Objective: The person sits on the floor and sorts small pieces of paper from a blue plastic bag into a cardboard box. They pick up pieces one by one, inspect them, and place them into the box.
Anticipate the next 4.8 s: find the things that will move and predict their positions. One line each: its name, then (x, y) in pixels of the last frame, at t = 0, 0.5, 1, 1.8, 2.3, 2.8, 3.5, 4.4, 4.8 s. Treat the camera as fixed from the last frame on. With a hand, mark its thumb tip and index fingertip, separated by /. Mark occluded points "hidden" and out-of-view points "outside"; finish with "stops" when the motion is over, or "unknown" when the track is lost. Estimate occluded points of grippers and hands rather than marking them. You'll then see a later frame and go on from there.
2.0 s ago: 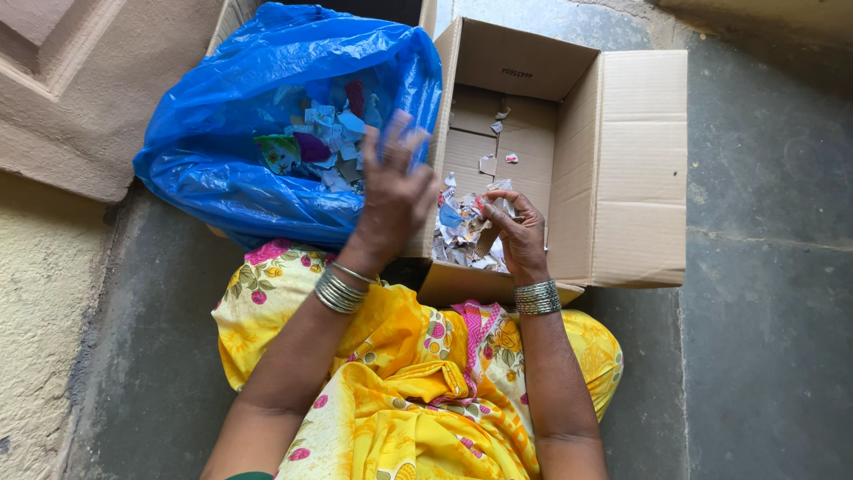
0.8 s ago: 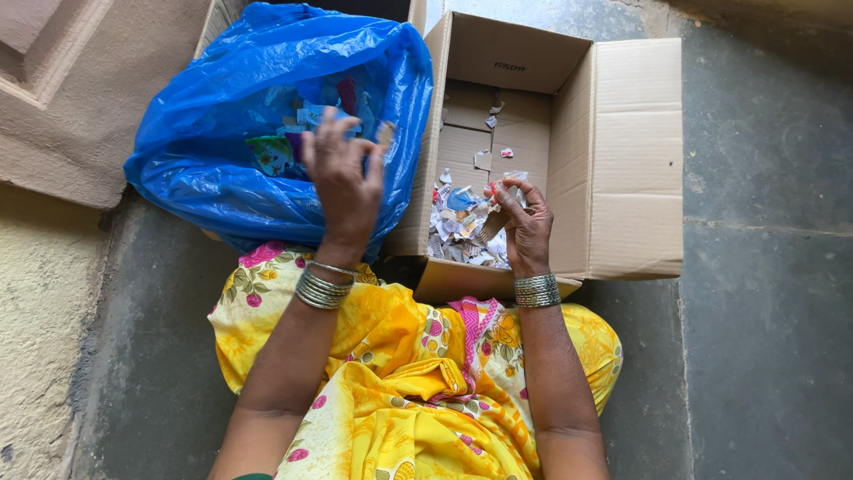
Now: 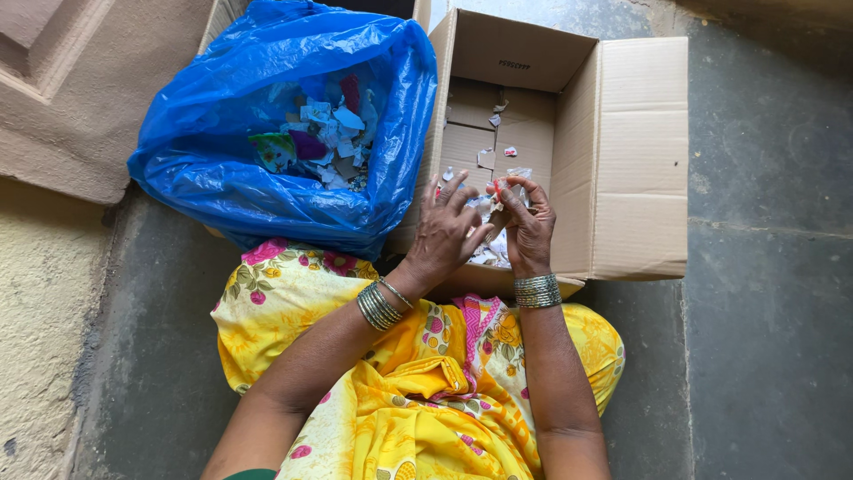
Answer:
red plastic strip: (494, 188) (500, 191) (498, 191) (492, 195) (506, 191) (478, 206) hidden (456, 222) (464, 222)
clear plastic scrap: (518, 177) (516, 178) (518, 178) (515, 180) (527, 178) (503, 184) (477, 191) (475, 193) (470, 201)
light blue scrap: (465, 199) (472, 196) (349, 121) stops
brown cardboard strip: (497, 223) (498, 227) (498, 227) (493, 224) (421, 133) (314, 150) stops
left hand: (489, 230)/(479, 219) (465, 203)/(459, 204) (357, 140)/(338, 114) (486, 233)/(482, 226) (412, 162)/(411, 158) (452, 184)/(441, 160) (469, 210)/(464, 206) (420, 166)/(411, 147) (471, 206)/(457, 199)
right hand: (507, 194)/(511, 180) (510, 196)/(513, 181) (508, 195)/(511, 182) (506, 195)/(509, 182) (516, 192)/(520, 179) (484, 206)/(488, 188) (458, 221)/(464, 197) (464, 223)/(462, 208) (455, 234)/(454, 219)

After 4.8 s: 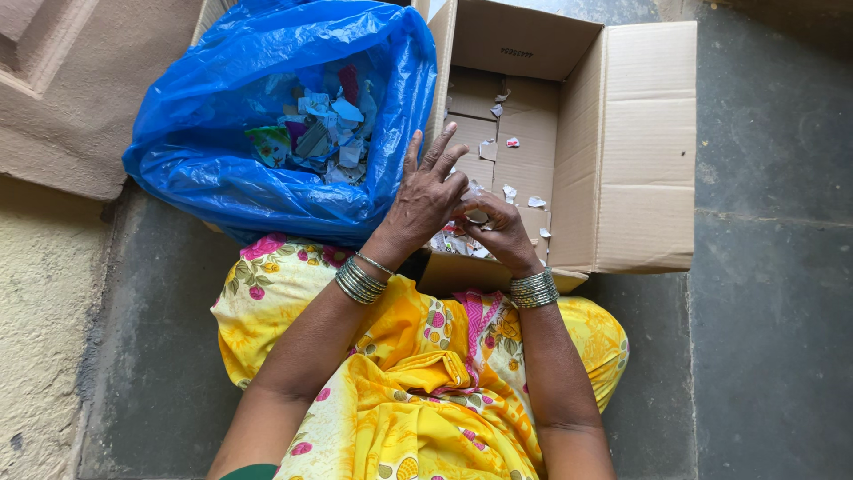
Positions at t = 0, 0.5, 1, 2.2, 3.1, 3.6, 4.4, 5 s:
red plastic strip: (465, 213) (475, 212) (485, 212) (487, 208) (478, 221) (479, 216) (476, 179) (462, 172)
clear plastic scrap: (472, 192) (472, 191) (477, 181) (363, 110) (363, 110) hidden hidden hidden
left hand: (473, 197)/(459, 190) (463, 184)/(459, 183) (454, 173)/(450, 173) (316, 108)/(314, 93) (465, 187)/(459, 182) (434, 167)/(440, 136) (462, 193)/(463, 184) (464, 194)/(460, 193)
right hand: (457, 226)/(455, 210) (460, 222)/(458, 210) (488, 203)/(491, 188) (491, 201)/(491, 189) (480, 213)/(479, 199) (483, 204)/(478, 193) (479, 200)/(477, 183) (460, 214)/(474, 169)

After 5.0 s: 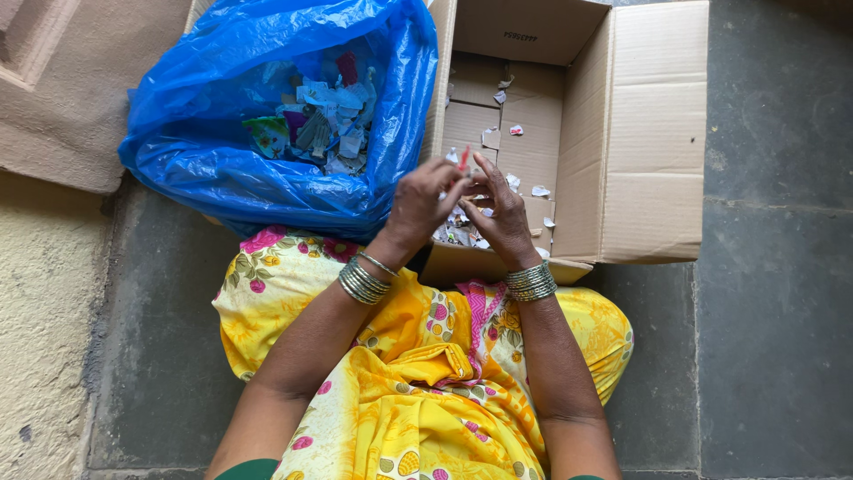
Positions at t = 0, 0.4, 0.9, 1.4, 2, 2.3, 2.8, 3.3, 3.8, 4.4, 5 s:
red plastic strip: (464, 159) (311, 78) hidden hidden hidden hidden hidden hidden hidden hidden hidden
rounded whitish scrap: hidden hidden hidden (465, 200) (475, 186) (465, 178) (343, 98) (315, 127) stops
small pale green scrap: hidden hidden hidden hidden hidden hidden (491, 194) (493, 188) (501, 180) (474, 200) (388, 117)
left hand: (466, 181)/(462, 180) (343, 115)/(328, 110) (383, 136)/(366, 106) (457, 186)/(454, 175) (469, 187)/(465, 179) (459, 173)/(456, 166) (349, 107)/(338, 92) (484, 213)/(473, 201) (356, 122)/(324, 82) (467, 206)/(473, 179) (390, 135)/(382, 104)
right hand: (461, 201)/(477, 155) (493, 195)/(484, 178) (484, 226)/(471, 225) (481, 202)/(478, 188) (485, 199)/(488, 178) (485, 199)/(485, 183) (493, 191)/(492, 180) (501, 189)/(501, 178) (515, 174)/(502, 166) (504, 182)/(484, 166) (507, 189)/(504, 181)

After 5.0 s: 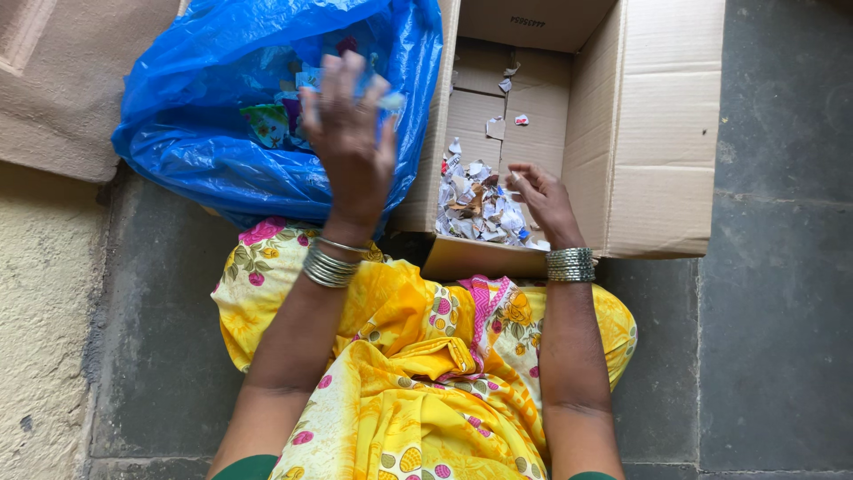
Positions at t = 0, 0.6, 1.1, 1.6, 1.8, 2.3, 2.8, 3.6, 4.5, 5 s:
white scrap with tan patch: hidden hidden (484, 179) (485, 176) (484, 170) (418, 113) (355, 128) stops
blue wrapper strip: hidden hidden hidden hidden hidden (510, 214) (510, 214) (512, 212) (462, 164) (315, 65)
left hand: (392, 120)/(384, 88) (451, 160)/(455, 136) (474, 195)/(467, 178) (473, 184)/(465, 185) (471, 172)/(465, 174) (402, 119)/(409, 111) (347, 100)/(329, 71) (396, 119)/(386, 97) (444, 150)/(436, 159) (314, 84)/(299, 75)
right hand: (512, 178)/(509, 169) (486, 243)/(477, 221) (487, 188)/(481, 178) (493, 182)/(492, 168) (490, 184)/(491, 165) (507, 176)/(505, 167) (513, 183)/(514, 173) (503, 195)/(501, 179) (477, 174)/(479, 164) (483, 171)/(487, 160)

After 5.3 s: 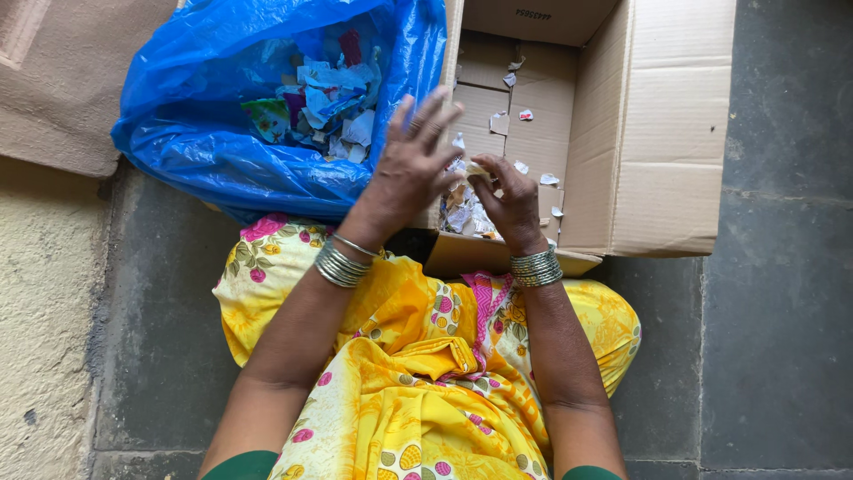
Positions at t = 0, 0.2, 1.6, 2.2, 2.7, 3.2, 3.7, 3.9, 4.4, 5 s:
curved tan scrap: (476, 168) (475, 167) (368, 99) hidden hidden hidden hidden hidden hidden hidden
left hand: (460, 176)/(458, 149) (468, 174)/(467, 160) (372, 104)/(359, 93) (458, 176)/(448, 181) (462, 179)/(450, 177) (396, 121)/(377, 84) (455, 176)/(459, 170) (468, 210)/(487, 179) (479, 202)/(480, 186) (489, 192)/(479, 159)
right hand: (469, 177)/(475, 155) (463, 181)/(473, 150) (474, 212)/(461, 201) (472, 192)/(474, 185) (471, 193)/(471, 180) (455, 223)/(449, 220) (488, 189)/(477, 187) (497, 176)/(483, 180) (498, 177)/(489, 170) (496, 182)/(501, 164)

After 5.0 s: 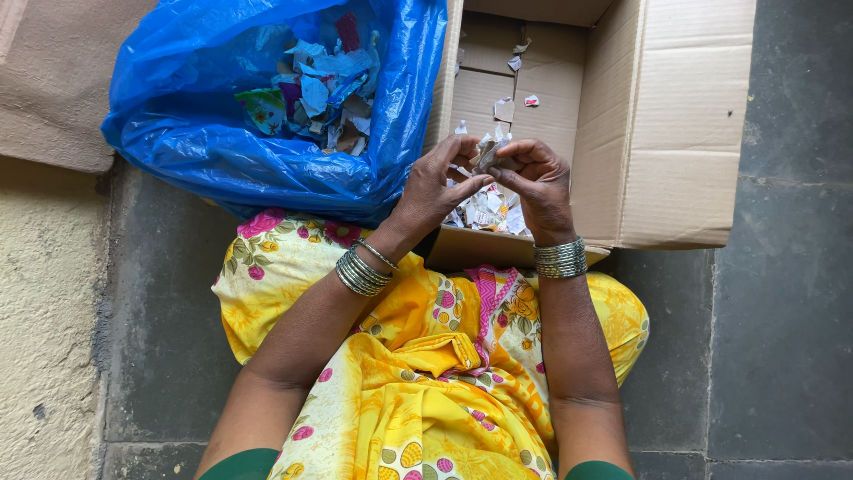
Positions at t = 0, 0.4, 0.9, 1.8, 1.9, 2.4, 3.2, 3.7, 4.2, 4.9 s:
crumpled white scrap: (485, 155) (482, 156) (486, 157) (482, 166) (479, 171) (486, 164) (471, 166) (470, 163) (455, 157) hidden
grey-brown cardboard piece: hidden hidden hidden hidden hidden hidden (488, 161) (501, 150) (512, 144) (488, 162)
left hand: (490, 182)/(480, 146) (476, 168)/(476, 156) (482, 177)/(481, 149) (470, 167)/(478, 155) (470, 169)/(479, 159) (474, 171)/(477, 165) (464, 161)/(467, 156) (463, 157)/(464, 151) (451, 148)/(451, 143) (446, 141)/(435, 135)
right hand: (497, 171)/(503, 152) (495, 170)/(500, 155) (506, 158)/(515, 144) (501, 160)/(510, 147) (493, 164)/(503, 149) (483, 172)/(488, 148) (487, 170)/(496, 146) (502, 159)/(512, 139) (515, 153)/(524, 134) (496, 167)/(501, 150)

